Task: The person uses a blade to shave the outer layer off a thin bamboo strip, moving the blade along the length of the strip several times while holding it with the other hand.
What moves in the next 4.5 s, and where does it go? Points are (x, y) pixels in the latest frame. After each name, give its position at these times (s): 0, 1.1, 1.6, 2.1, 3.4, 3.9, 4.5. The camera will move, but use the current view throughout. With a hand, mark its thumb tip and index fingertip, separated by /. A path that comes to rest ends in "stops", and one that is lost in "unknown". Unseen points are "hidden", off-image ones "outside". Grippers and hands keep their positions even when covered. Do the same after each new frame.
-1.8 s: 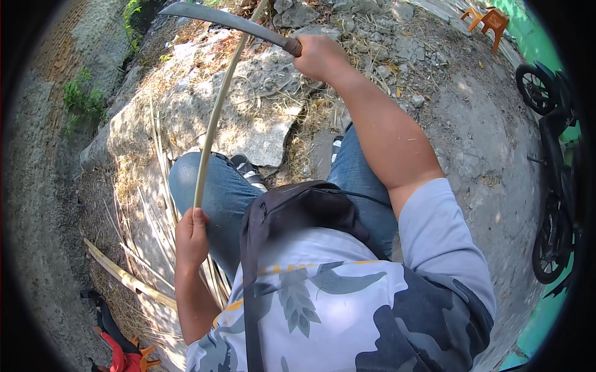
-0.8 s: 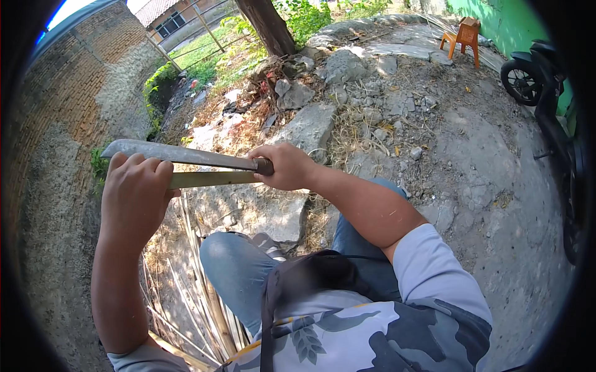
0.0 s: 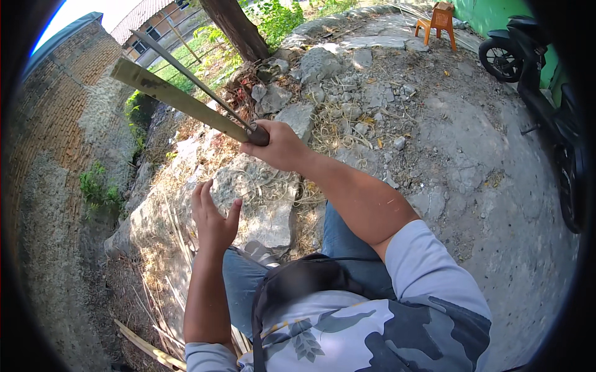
machete with wooden handle: (210, 92) (294, 67) (218, 241) (212, 242) (212, 199) (218, 235) (219, 216)
thin green bamboo strip: (233, 130) (191, 167) (216, 216) (213, 222) (220, 230) (218, 223) (218, 229)
left hand: (239, 201)/(211, 182) (183, 264)/(191, 270) (213, 298)/(218, 306) (217, 294)/(220, 302) (230, 318)/(238, 328) (227, 305)/(235, 317) (227, 305)/(234, 318)
right hand: (242, 151)/(248, 140) (281, 98)/(291, 105) (262, 222)/(255, 219) (257, 225)/(251, 223) (262, 191)/(257, 186) (263, 213)/(256, 210) (265, 203)/(259, 200)

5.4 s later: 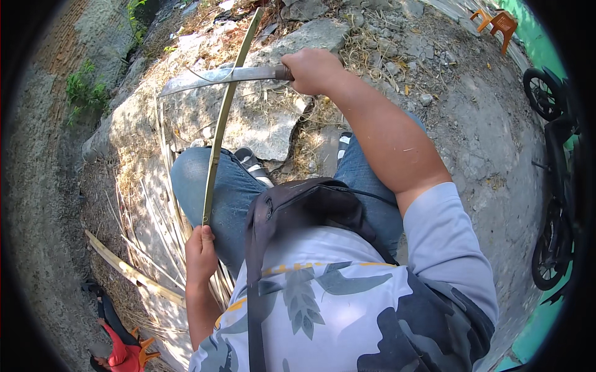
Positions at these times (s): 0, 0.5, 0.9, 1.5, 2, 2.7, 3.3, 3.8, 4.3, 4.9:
machete with wooden handle: (237, 74) (234, 85) (236, 75) (225, 127) (293, 17) (258, 76) outside (234, 70) (262, 36) (241, 61)
thin green bamboo strip: (222, 121) (222, 116) (220, 115) (230, 113) (242, 119) (244, 113) (230, 102) (218, 105) (218, 110) (215, 113)
right hand: (296, 78)/(294, 71) (289, 91)/(294, 80) (296, 76)/(296, 67) (282, 102)/(279, 96) (345, 46)/(344, 39) (321, 68)/(314, 63) (357, 25)/(365, 29) (303, 71)/(300, 62) (316, 60)/(313, 54) (298, 77)/(294, 71)

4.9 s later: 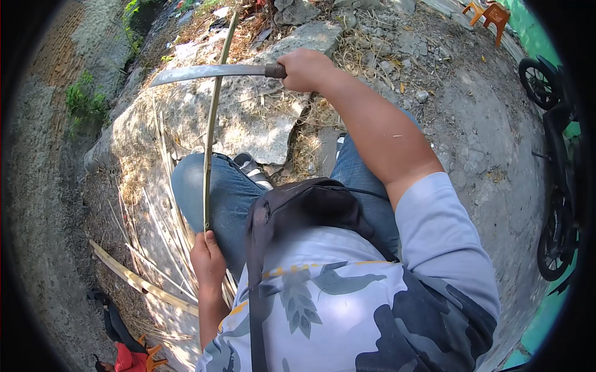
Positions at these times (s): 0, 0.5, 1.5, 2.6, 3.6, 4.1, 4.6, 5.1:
machete with wooden handle: (233, 70) (214, 166) (210, 125) (204, 137) (216, 89) (203, 148) (218, 78) (216, 79)
thin green bamboo strip: (211, 121) (210, 122) (215, 102) (211, 105) (216, 106) (212, 105) stops
left hand: (209, 230)/(211, 245) (209, 230)/(212, 244) (204, 194)/(205, 210) (203, 195)/(204, 211) stops
right hand: (290, 82)/(285, 76) (268, 131)/(260, 128) (270, 105)/(265, 101) (265, 117)/(260, 113) (278, 80)/(276, 74) (261, 109)/(257, 107) (282, 76)/(278, 71) (280, 80)/(278, 72)

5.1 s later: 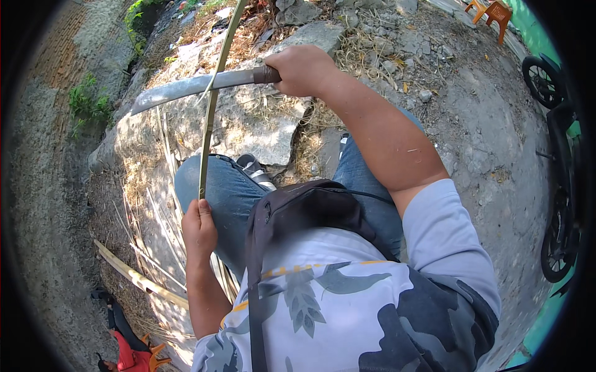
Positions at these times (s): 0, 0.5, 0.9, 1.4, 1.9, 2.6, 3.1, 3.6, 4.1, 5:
machete with wooden handle: (218, 81) (219, 99) (223, 75) (212, 97) (238, 52) (245, 70) (220, 102) (255, 55) (217, 113) (225, 87)
thin green bamboo strip: (211, 104) (211, 105) (208, 103) (205, 101) (208, 107) (204, 131) (204, 128) (199, 137) (210, 120) (215, 134)
left hand: (202, 198)/(208, 212) (202, 200)/(208, 214) (200, 199)/(207, 214) (198, 199)/(207, 213) (199, 212)/(207, 225) (181, 244)/(188, 259) (189, 242)/(196, 255) (181, 254)/(185, 269) (195, 234)/(202, 248) (198, 250)/(203, 264)
right hand: (282, 81)/(280, 74) (283, 85)/(278, 82) (289, 76)/(282, 71) (277, 92)/(274, 84) (303, 56)/(301, 51) (305, 73)/(296, 68) (284, 100)/(279, 96) (313, 61)/(307, 57) (279, 101)/(277, 96) (287, 87)/(284, 81)

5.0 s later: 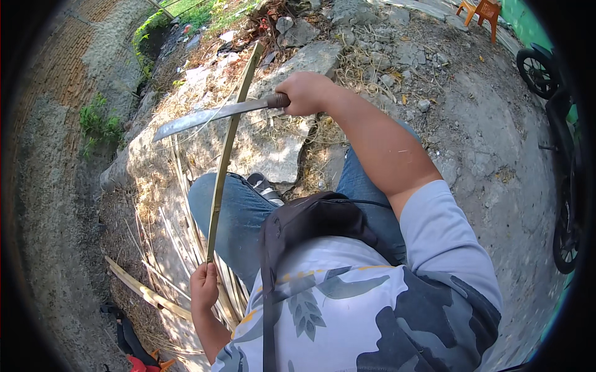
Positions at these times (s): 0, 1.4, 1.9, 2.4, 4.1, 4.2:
machete with wooden handle: (233, 109) (280, 45) (322, 8) outside (337, 3) (337, 3)
thin green bamboo strip: (225, 153) (203, 157) (190, 120) (211, 100) (387, 10) (394, 9)
left hand: (210, 263)/(215, 276) (181, 269)/(192, 286) (188, 244)/(199, 257) (242, 240)/(215, 229) (354, 299)/(284, 113) (315, 240)/(287, 115)
right hand: (290, 107)/(287, 102) (328, 67)/(327, 61) (324, 47)/(333, 47) (347, 43)/(351, 42) (344, 47)/(350, 50) (344, 48)/(350, 50)

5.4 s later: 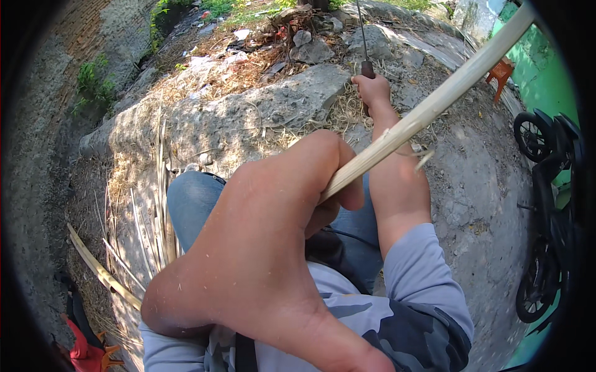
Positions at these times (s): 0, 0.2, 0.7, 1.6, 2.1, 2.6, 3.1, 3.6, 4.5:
machete with wooden handle: (362, 33) (364, 30) (372, 17) (196, 152) (223, 113) (232, 104) (236, 107) (215, 156) (245, 91)
thin green bamboo strip: (433, 105) (356, 81) (216, 101) (215, 100) (229, 114) (218, 117) (222, 127) (224, 129) (220, 123)
left hand: outside/(333, 203) (328, 229)/(287, 195) (182, 205)/(187, 221) (188, 198)/(191, 212) (196, 209)/(197, 222) (184, 225)/(187, 238) (186, 235)/(188, 247) stops
right hand: (353, 80)/(358, 84) (353, 77)/(358, 81) (343, 57)/(348, 64) (265, 143)/(263, 136) (284, 126)/(285, 117) (291, 119)/(289, 113) (292, 119)/(292, 113) (276, 137)/(274, 131) (297, 118)/(297, 112)

